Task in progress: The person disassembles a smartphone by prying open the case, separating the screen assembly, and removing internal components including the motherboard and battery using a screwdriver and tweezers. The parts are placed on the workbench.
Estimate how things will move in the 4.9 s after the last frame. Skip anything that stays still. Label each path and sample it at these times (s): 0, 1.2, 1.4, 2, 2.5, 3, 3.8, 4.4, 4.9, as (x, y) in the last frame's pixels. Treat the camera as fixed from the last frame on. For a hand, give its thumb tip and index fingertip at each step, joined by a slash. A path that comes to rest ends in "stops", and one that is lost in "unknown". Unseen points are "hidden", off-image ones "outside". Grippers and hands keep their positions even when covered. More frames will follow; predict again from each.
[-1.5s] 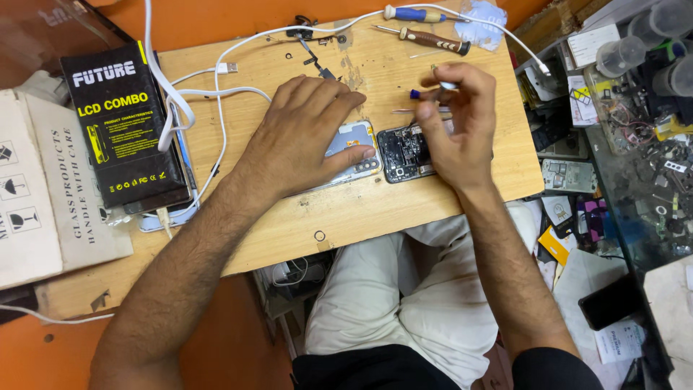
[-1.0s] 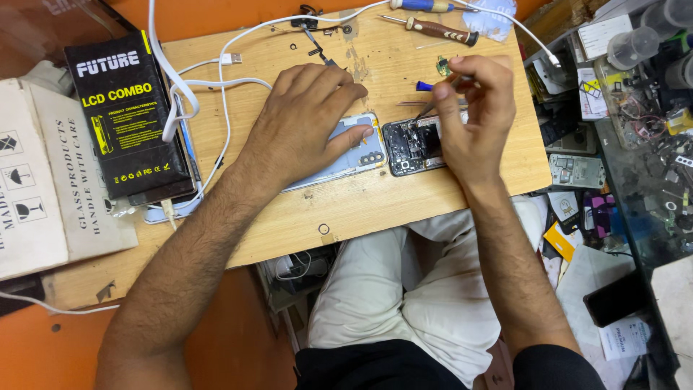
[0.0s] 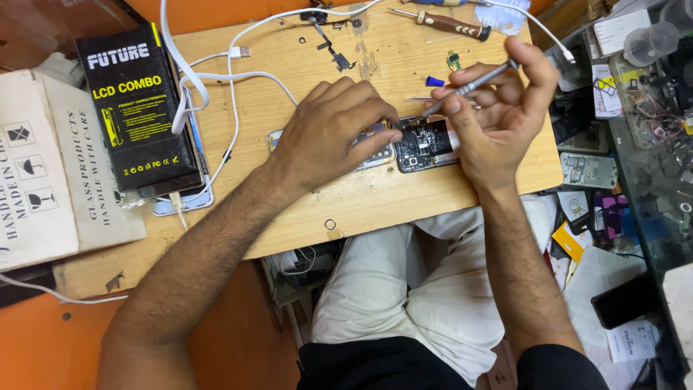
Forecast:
silver precision screwdriver: (470, 86) (431, 101) (434, 109) (421, 131) (421, 128) (420, 130) (419, 130) (439, 118) (435, 123)
left hand: (397, 141)/(387, 121) (336, 129)/(329, 123) (337, 128)/(329, 122) (337, 123)/(328, 117) (340, 121)/(330, 117) (343, 121)/(332, 119) (348, 125)/(339, 118) (382, 160)/(377, 144) (379, 160)/(389, 141)
right hand: (451, 96)/(513, 49) (417, 110)/(449, 68) (420, 116)/(446, 74) (418, 136)/(428, 106) (431, 127)/(428, 105) (433, 117)/(427, 105) (422, 126)/(427, 100) (426, 123)/(464, 84) (424, 125)/(456, 93)

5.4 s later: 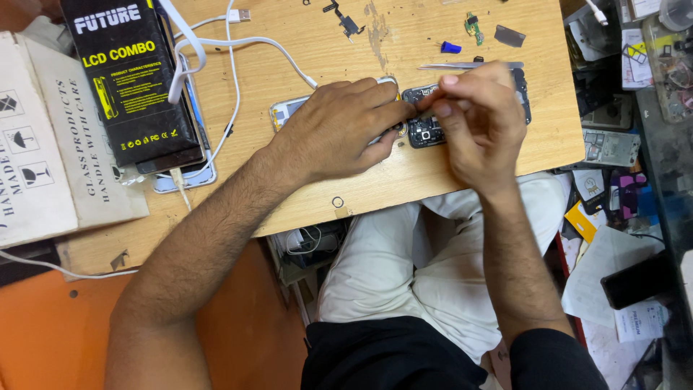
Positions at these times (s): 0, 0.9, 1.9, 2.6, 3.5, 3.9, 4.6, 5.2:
silver precision screwdriver: (435, 106) (460, 93) (438, 106) (501, 101) (494, 119) (519, 96) (502, 91) (479, 88)
black smartphone frame: (455, 108) (456, 111) (465, 110) (483, 120) (501, 127) (497, 125) (486, 123) (480, 126)
left hand: (391, 135)/(400, 115) (402, 136)/(403, 115) (398, 132)/(401, 114) (413, 132)/(408, 118) (415, 127)/(403, 123) (410, 121)/(403, 110) stops
right hand: (437, 100)/(447, 73) (447, 96)/(486, 57) (429, 109)/(446, 74) (484, 103)/(544, 62) (478, 122)/(532, 89) (504, 97)/(568, 66) (484, 96)/(542, 64) (483, 85)/(500, 54)

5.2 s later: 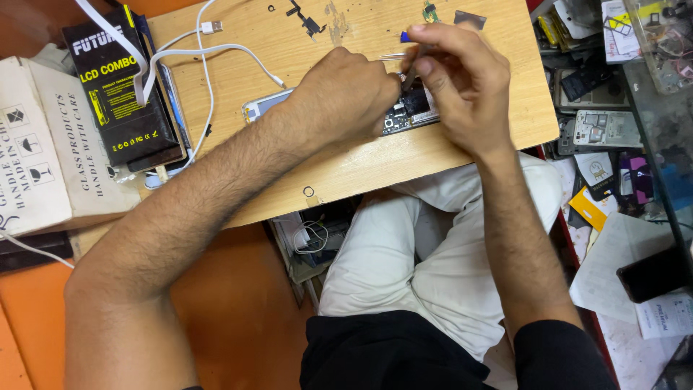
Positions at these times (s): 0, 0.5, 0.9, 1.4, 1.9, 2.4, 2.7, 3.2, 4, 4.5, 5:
silver precision screwdriver: (415, 67) (423, 61) (429, 63) (434, 56) (414, 60) (455, 45) (456, 45) (450, 48) (489, 37) (415, 76) (418, 70)
black phone motherboard: (407, 106) (407, 106) (407, 106) (407, 106) (407, 106) (407, 106) (407, 106) (407, 106) (407, 106) (393, 103) (387, 102)
left hand: (371, 109)/(365, 99) (373, 105)/(367, 103) (374, 106)/(369, 97) (374, 108)/(365, 93) (298, 110)/(283, 112) (344, 105)/(336, 88) (395, 108)/(384, 85) (382, 87)/(399, 74) (324, 95)/(316, 86) (311, 84)/(308, 81) (316, 78)/(308, 77)
right hand: (420, 64)/(424, 32) (421, 62)/(427, 36) (423, 69)/(436, 39) (422, 68)/(440, 26) (402, 75)/(420, 28) (438, 57)/(499, 7) (437, 51)/(500, 1) (437, 55)/(489, 2) (474, 50)/(501, 2) (398, 97)/(412, 80) (398, 92)/(412, 85)

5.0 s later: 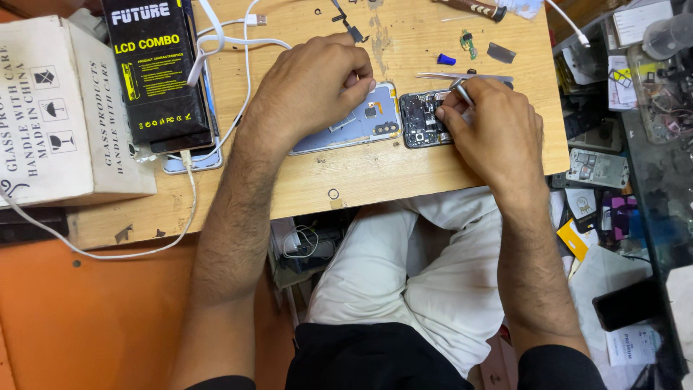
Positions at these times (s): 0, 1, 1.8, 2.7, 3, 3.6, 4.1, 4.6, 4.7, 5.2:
silver precision screwdriver: (463, 93) (490, 36) (543, 56) (475, 65) (468, 62) (455, 64) (446, 61) (427, 55) (415, 53) (452, 47)
black smartphone frame: (443, 117) (443, 117) (443, 117) (462, 112) stops
black phone motherboard: (427, 119) (348, 107) (353, 117) stops
left hand: (368, 86)/(357, 84) (347, 82)/(337, 84) (360, 72)/(344, 62) (422, 95)/(414, 84) (419, 97)/(413, 85) (413, 68)/(404, 61) (398, 33)/(385, 25) (391, 22)/(378, 17) stops
right hand: (440, 111)/(455, 107) (449, 31)/(454, 33) (512, 34)/(518, 36) (456, 86)/(455, 71) (455, 92)/(451, 75) (448, 97)/(449, 78) (442, 103)/(450, 86) (426, 91)/(426, 75) (413, 89)/(413, 74) (428, 66)/(428, 52)

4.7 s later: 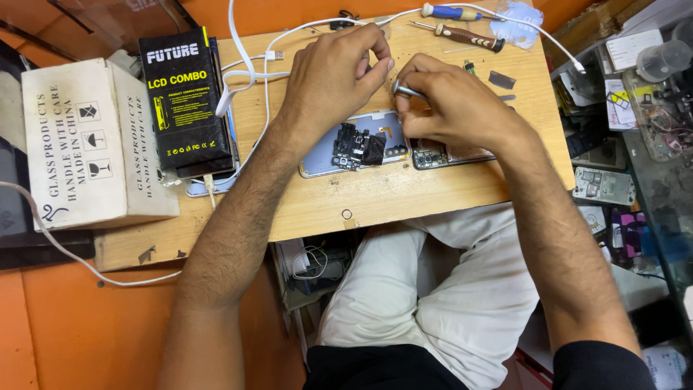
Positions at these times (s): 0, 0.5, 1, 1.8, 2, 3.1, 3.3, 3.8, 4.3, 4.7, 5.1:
silver precision screwdriver: (412, 92) (444, 87) (454, 117) hidden hidden hidden hidden (468, 105) (581, 103) (558, 82) (540, 78)
black smartphone frame: (456, 145) (456, 145) (456, 145) (456, 145) (456, 145) (459, 148) (458, 151) (461, 140) (483, 138) (477, 142) (475, 142)
left hand: (389, 65)/(378, 61) (385, 66)/(374, 62) (387, 70)/(376, 67) (382, 71)/(373, 68) (382, 72)/(373, 68) (386, 77)/(375, 75) (387, 78)/(375, 75) (404, 98)/(395, 90) (457, 173)/(464, 140) stops
right hand: (411, 123)/(410, 110) (424, 103)/(423, 91) (447, 137)/(439, 122) (453, 140)/(423, 131) (451, 143)/(419, 137) (441, 130)/(442, 126) (444, 129)/(441, 128) (474, 119)/(469, 104) (586, 104)/(603, 85) (542, 88)/(575, 69) (533, 88)/(554, 62)

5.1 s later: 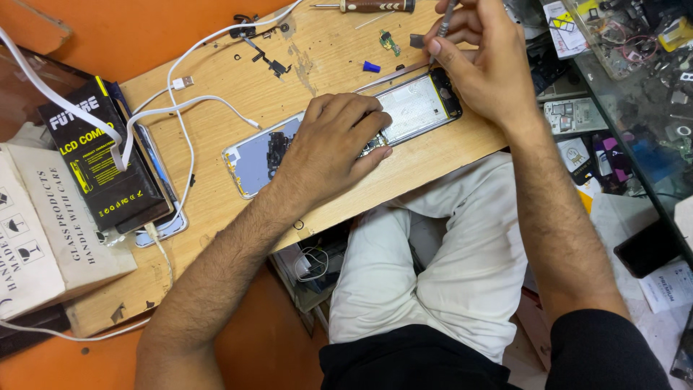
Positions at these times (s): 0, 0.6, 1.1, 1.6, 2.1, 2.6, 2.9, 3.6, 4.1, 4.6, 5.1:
silver precision screwdriver: (443, 29) (436, 38) (449, 95) (448, 223) (440, 245) (358, 187) (298, 192) (269, 224) (404, 139) (453, 127) (460, 140)
black phone motherboard: (278, 151) (278, 151) (278, 151) (278, 151) (278, 151) (278, 151) (283, 146) (276, 133) (266, 130) (256, 126) (256, 126)
silver phone battery: (414, 109) (417, 109) (412, 120) (426, 152) (419, 172) (329, 203) (288, 213) (257, 215) (254, 208) stops
light blue phone back cover: (266, 155) (266, 155) (266, 155) (266, 155) (266, 155) (266, 153) (279, 145) (282, 129) (292, 127) (250, 131) (250, 131)
left hand: (388, 156)/(383, 124) (391, 152)/(387, 105) (393, 159)/(384, 83) (356, 115)/(365, 107) (353, 134)/(365, 143) (310, 142)/(297, 102) (300, 169)/(299, 98) (290, 155)/(292, 90) (322, 151)/(312, 88) (359, 164)/(337, 101) (355, 165)/(342, 99)
right hand: (440, 42)/(450, 9) (434, 24)/(440, 15) (426, 115)/(432, 91) (429, 168)/(424, 171) (419, 186)/(420, 191) (327, 201)/(330, 180) (275, 208)/(281, 184) (260, 239)/(255, 209) (393, 149)/(390, 138) (441, 136)/(445, 114) (435, 137)/(436, 125)

